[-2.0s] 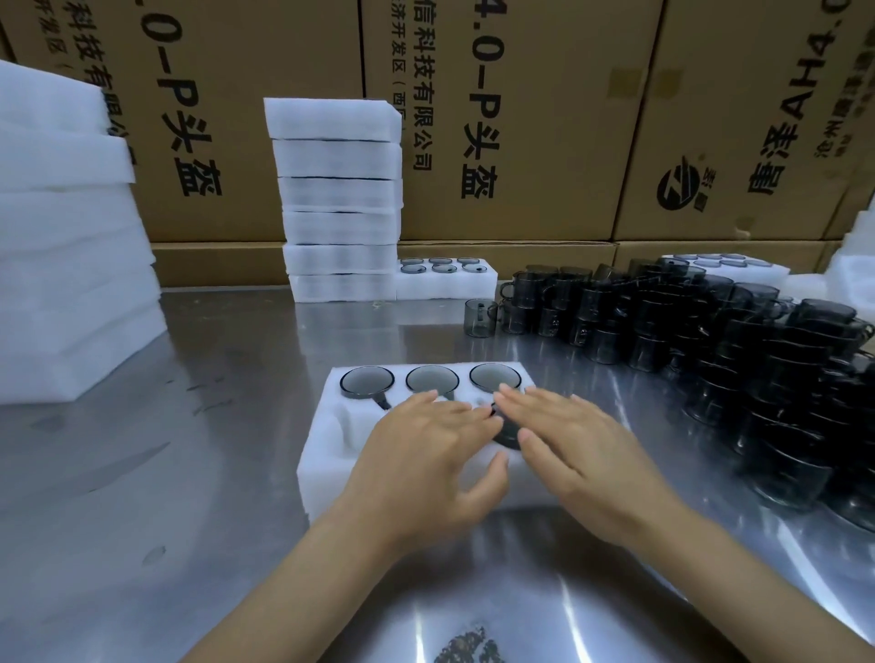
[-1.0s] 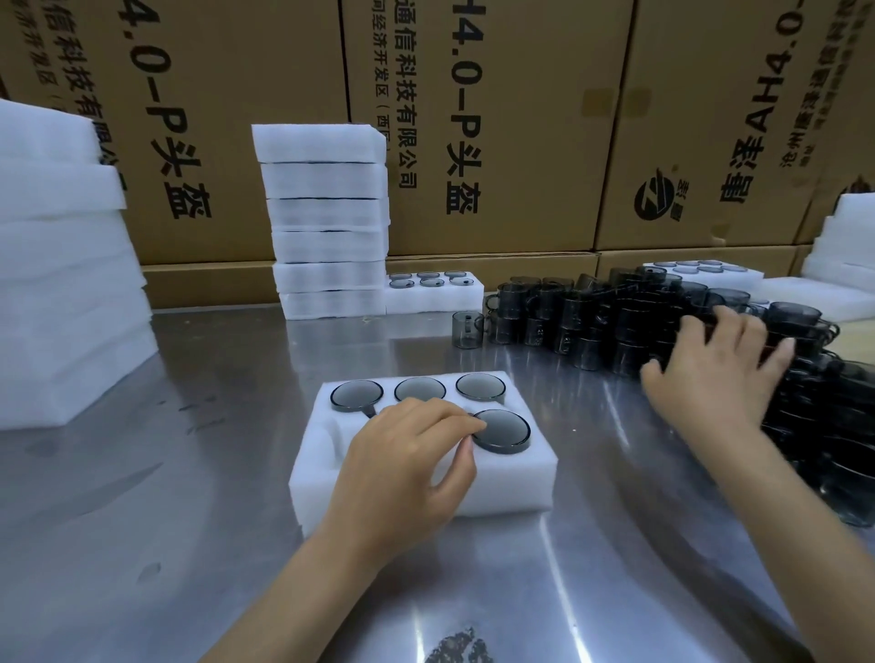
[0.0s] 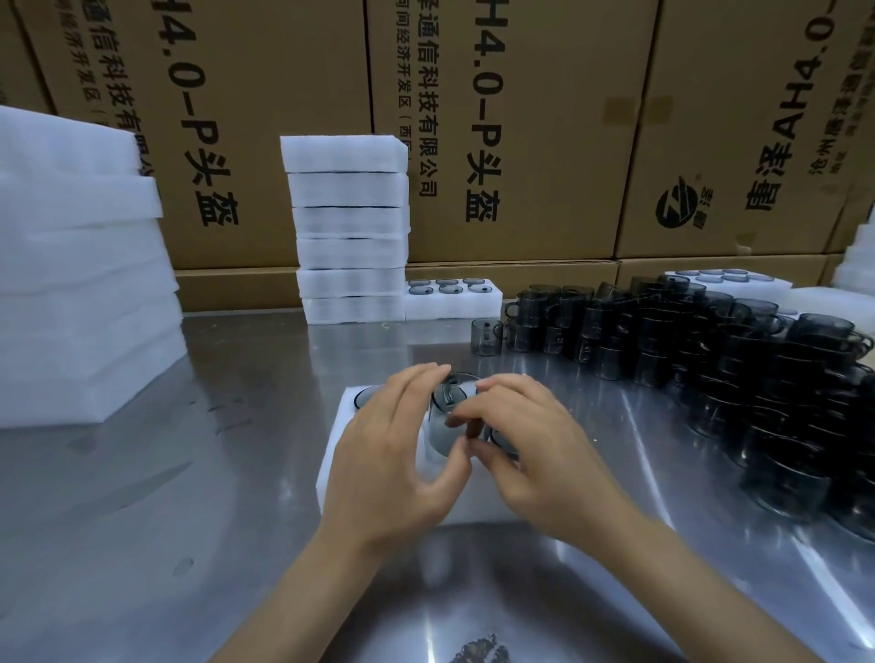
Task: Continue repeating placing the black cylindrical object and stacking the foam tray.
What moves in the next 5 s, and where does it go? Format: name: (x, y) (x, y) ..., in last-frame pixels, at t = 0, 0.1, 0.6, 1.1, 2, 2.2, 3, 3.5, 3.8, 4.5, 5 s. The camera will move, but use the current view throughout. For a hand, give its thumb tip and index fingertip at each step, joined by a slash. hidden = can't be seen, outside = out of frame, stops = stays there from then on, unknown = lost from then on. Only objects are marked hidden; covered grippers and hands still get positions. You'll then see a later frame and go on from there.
smoky black glass cup: (453, 414) (451, 420) (441, 435) (445, 438) (451, 445) stops
smoky black glass cup: hidden hidden hidden hidden hidden hidden (661, 450) (386, 404) (377, 424) (374, 430) (367, 450)
left hand: (466, 434)/(451, 370) (467, 436)/(455, 389) (460, 444)/(438, 421) (459, 461)/(449, 395) (402, 454)/(417, 428) (380, 444)/(405, 421) (370, 438)/(401, 422) (310, 415)/(329, 388) (333, 419)/(351, 386) (342, 435)/(353, 382) (355, 484)/(367, 424)
right hand: (475, 439)/(455, 420) (474, 441)/(454, 427) (463, 447)/(435, 429) (454, 459)/(431, 393) (574, 405)/(568, 381) (671, 444)/(694, 402) (630, 455)/(661, 411) (373, 431)/(372, 346) (363, 445)/(361, 366) (350, 453)/(369, 366) (350, 487)/(361, 421)

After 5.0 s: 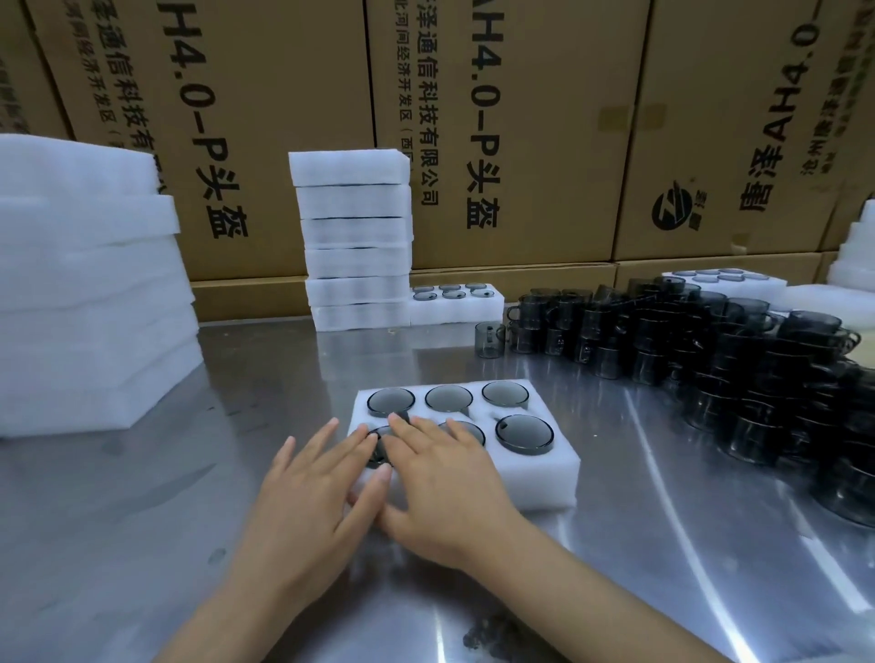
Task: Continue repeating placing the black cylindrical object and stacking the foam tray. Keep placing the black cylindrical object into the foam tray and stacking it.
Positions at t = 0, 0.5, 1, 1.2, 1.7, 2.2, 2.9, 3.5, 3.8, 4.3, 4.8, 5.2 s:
white foam tray: (458, 446) (455, 450) (444, 367) (454, 340) (464, 248) (474, 259) (460, 271) (461, 276) stops
smoky black glass cup: (524, 433) (525, 432) (505, 343) (512, 320) (509, 241) (501, 242) (483, 253) (485, 263) stops
smoky black glass cup: (462, 435) (457, 438) (439, 354) (453, 328) (469, 236) (468, 247) (457, 257) (458, 264) stops
smoky black glass cup: (383, 446) (388, 443) (372, 366) (392, 339) (424, 233) (437, 253) (428, 261) stops
left hand: (375, 475)/(381, 423) (374, 446)/(349, 424) (365, 389)/(373, 353) (385, 359)/(377, 327) (378, 342)/(368, 334) (361, 358)/(371, 351) (375, 355)/(380, 340) (385, 351)/(384, 335) (387, 355)/(383, 337) (385, 351)/(383, 336) (382, 369)/(394, 365) (427, 436)/(432, 438)
right hand: (368, 480)/(375, 420) (520, 427)/(535, 404) (539, 354)/(508, 357) (495, 329)/(470, 344) (477, 239)/(472, 258) (469, 239)/(488, 265) (453, 259)/(471, 290) (458, 283)/(452, 300) (444, 285)/(439, 302) (427, 307)/(436, 306) (420, 380)/(416, 374) (419, 434)/(410, 426)

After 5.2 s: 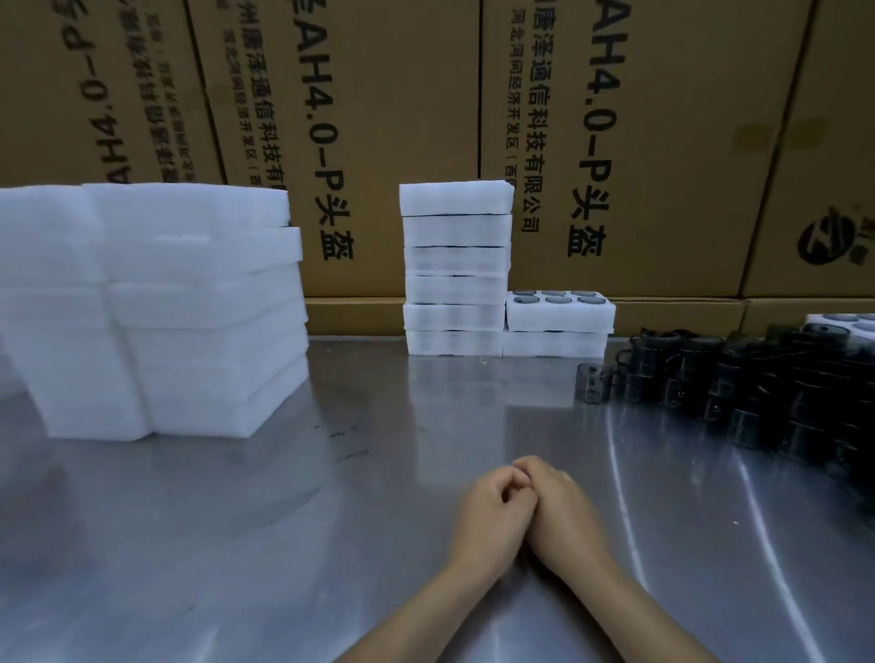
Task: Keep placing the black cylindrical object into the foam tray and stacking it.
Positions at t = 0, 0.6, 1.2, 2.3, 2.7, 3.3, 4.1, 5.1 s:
white foam tray: (189, 209) (189, 209) (204, 214) (542, 429) (569, 494) (584, 517) (599, 532) (599, 532)
smoky black glass cup: hidden hidden hidden hidden hidden hidden (785, 388) (553, 425)
left hand: (533, 496)/(541, 502) (280, 270)/(265, 201) (233, 235)/(199, 165) (500, 475)/(498, 456) (498, 542)/(497, 528) (470, 441)/(515, 473) (480, 464)/(473, 424) (476, 445)/(483, 430)
right hand: (520, 488)/(511, 479) (511, 511)/(506, 483) (504, 505)/(502, 472) (698, 457)/(682, 448) (691, 458)/(669, 453) (666, 451)/(645, 460) (776, 400)/(797, 368) (547, 391)/(561, 427)

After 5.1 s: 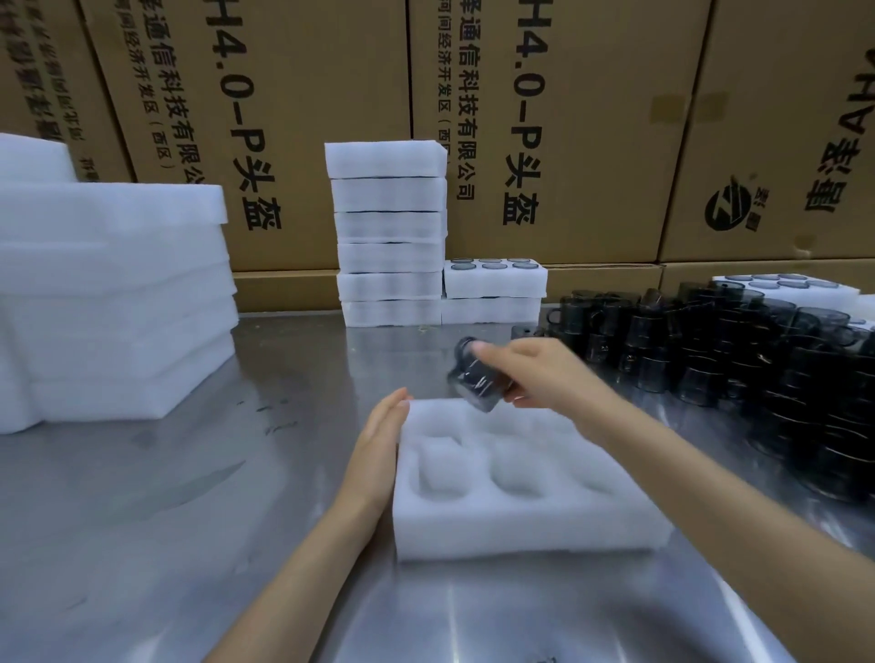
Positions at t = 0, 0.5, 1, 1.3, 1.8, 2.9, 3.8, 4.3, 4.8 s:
smoky black glass cup: (480, 375) (443, 399) (443, 404) (443, 406) (441, 409) (441, 419) stops
smoky black glass cup: (525, 335) (525, 335) (525, 335) (525, 335) (525, 335) (524, 345) (529, 364) (539, 376) (554, 373)
left hand: (406, 401)/(413, 387) (423, 398)/(428, 377) (440, 417)/(426, 373) (438, 421)/(432, 382) (421, 414)/(418, 363) (399, 408)/(399, 378) (425, 431)/(413, 387) stops
right hand: (473, 340)/(488, 376) (435, 408)/(431, 406) (447, 391)/(430, 364) (441, 407)/(427, 366) (457, 387)/(430, 352) (517, 340)/(511, 347) (504, 345)/(538, 358) (538, 368)/(546, 382) (565, 379)/(558, 392)

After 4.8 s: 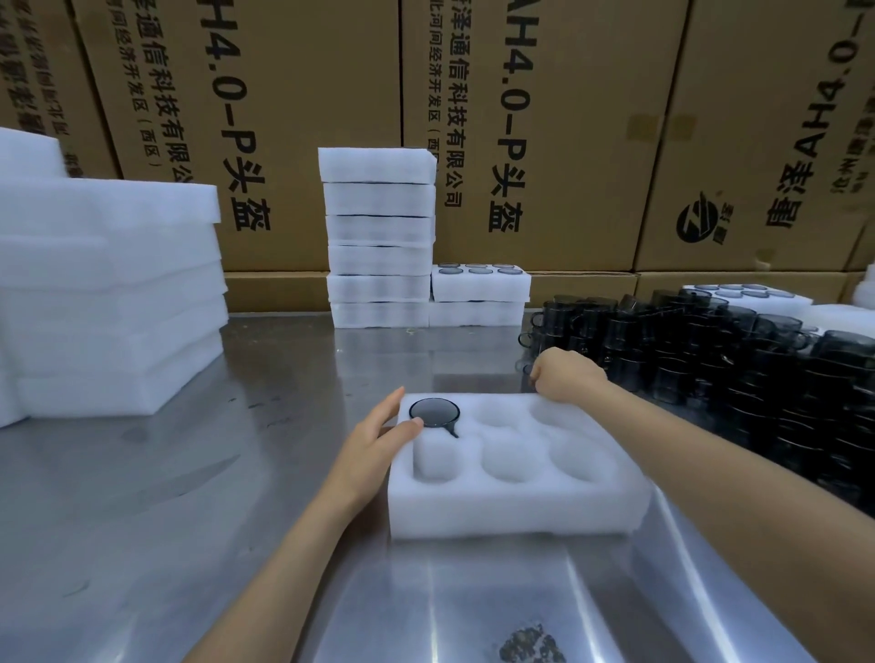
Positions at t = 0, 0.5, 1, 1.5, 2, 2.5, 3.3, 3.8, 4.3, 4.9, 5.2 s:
smoky black glass cup: (537, 372) (505, 346) (493, 396) (497, 404) (490, 408) (498, 411) stops
smoky black glass cup: hidden hidden hidden hidden hidden (630, 369) (629, 403) (608, 405) (589, 373) (561, 398) (564, 397)
left hand: (418, 419)/(405, 382) (418, 419)/(405, 382) (417, 417)/(406, 381) (428, 416)/(420, 369) (497, 446)/(511, 403) (416, 396)/(412, 364) (429, 425)/(414, 377) (439, 426)/(416, 380) (432, 427)/(417, 381) (434, 415)/(416, 364) (517, 421)/(521, 359)
right hand: (547, 377)/(541, 389) (509, 337)/(505, 344) (475, 392)/(478, 394) (518, 363)/(501, 373) (493, 412)/(473, 402) (617, 371)/(625, 352) (616, 391)/(619, 391) (581, 400)/(594, 379) (560, 350)/(577, 353) (540, 362)/(548, 370) (617, 381)/(580, 353)

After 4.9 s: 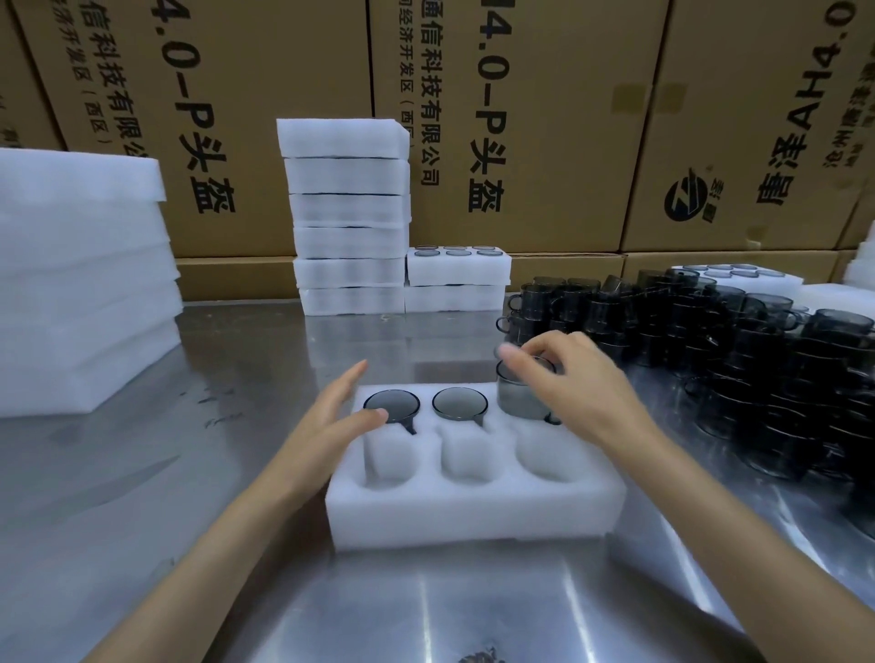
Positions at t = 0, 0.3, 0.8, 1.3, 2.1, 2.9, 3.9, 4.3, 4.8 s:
smoky black glass cup: hidden hidden hidden hidden (646, 408) (573, 425) (551, 449) (547, 458) (551, 456)
left hand: (390, 409)/(372, 352) (475, 415)/(481, 345) (524, 450)/(539, 397) (514, 429)/(525, 400) (428, 400)/(441, 412) (410, 423)/(428, 435) (486, 480)/(502, 460) (529, 532)/(535, 465) (540, 536)/(530, 469)
right hand: (504, 348)/(517, 356) (589, 367)/(551, 337) (557, 392)/(519, 414) (588, 386)/(574, 363) (631, 404)/(661, 368) (587, 451)/(551, 381) (532, 468)/(502, 408) (547, 476)/(510, 410) (572, 442)/(542, 395)

